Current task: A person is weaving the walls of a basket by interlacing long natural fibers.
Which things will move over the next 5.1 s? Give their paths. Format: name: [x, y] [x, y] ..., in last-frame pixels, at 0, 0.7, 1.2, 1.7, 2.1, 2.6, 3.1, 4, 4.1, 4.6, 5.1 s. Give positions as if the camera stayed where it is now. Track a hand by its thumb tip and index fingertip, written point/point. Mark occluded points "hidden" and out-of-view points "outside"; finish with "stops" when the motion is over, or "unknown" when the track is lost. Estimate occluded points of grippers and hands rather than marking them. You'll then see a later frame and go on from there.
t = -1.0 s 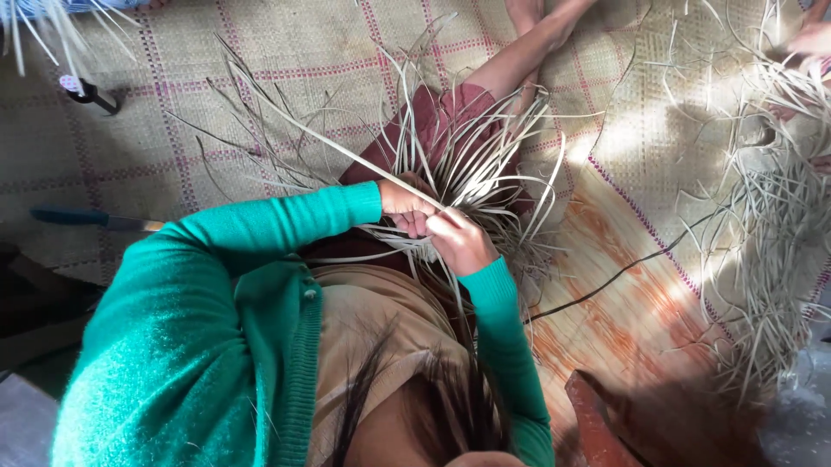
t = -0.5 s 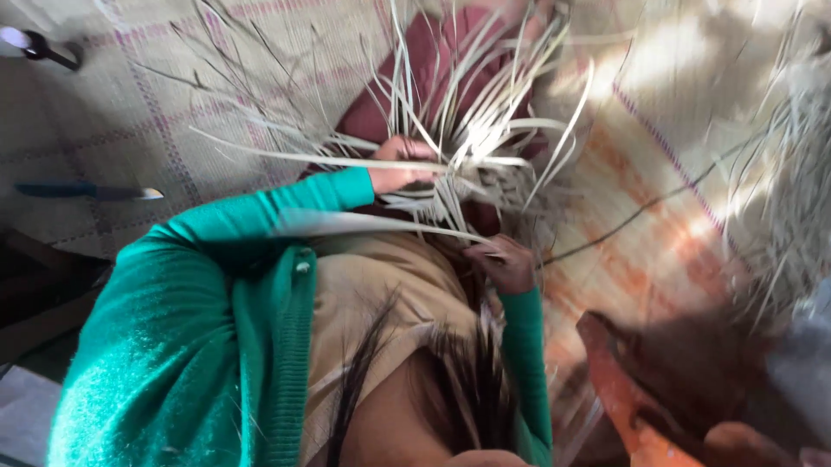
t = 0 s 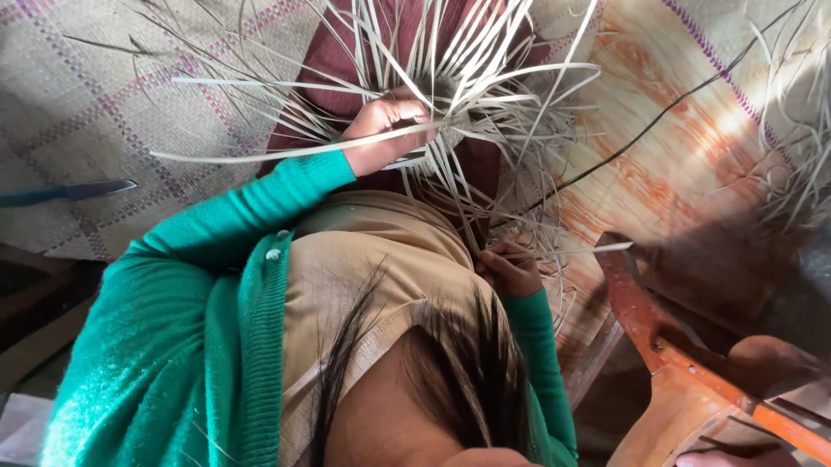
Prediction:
partly woven fiber basket: [441, 119] [431, 103] [431, 124] [445, 77] [447, 78] [446, 80] [448, 78] [462, 94] [462, 92] [462, 101] [464, 104]
left hand: [430, 134]/[426, 137] [409, 186]/[396, 182] [422, 119]/[420, 121] [418, 99]/[418, 100] [418, 113]/[416, 116] [414, 115]/[418, 113] [423, 117]/[421, 121] [431, 133]/[436, 123] [431, 130]/[432, 124] [438, 140]/[432, 131] [433, 130]/[431, 130]
right hand: [493, 253]/[492, 255] [549, 287]/[544, 294] [399, 180]/[437, 141] [417, 142]/[433, 111] [446, 116]/[440, 99] [426, 136]/[430, 134] [497, 134]/[501, 127] [479, 123]/[471, 110] [488, 122]/[483, 102] [457, 118]/[456, 108] [443, 171]/[448, 170]

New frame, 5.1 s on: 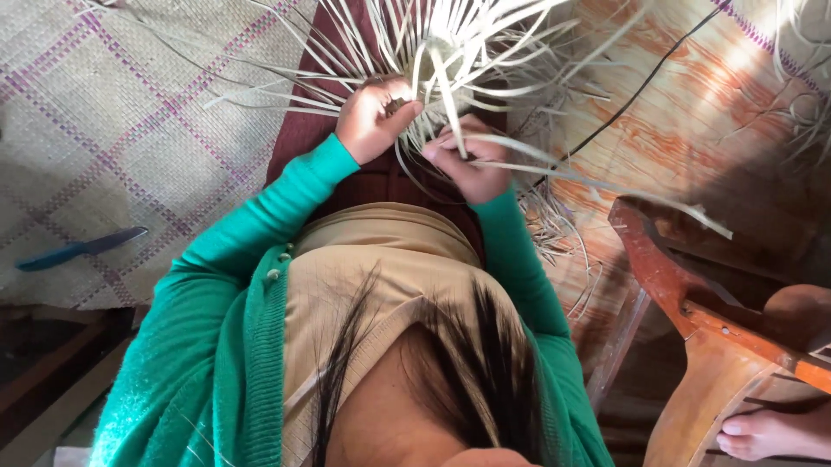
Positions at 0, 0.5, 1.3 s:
left hand: [417, 109]/[414, 109] [421, 111]/[417, 112] [429, 113]/[437, 96]
right hand: [435, 151]/[440, 148] [434, 131]/[431, 130] [444, 105]/[446, 91]

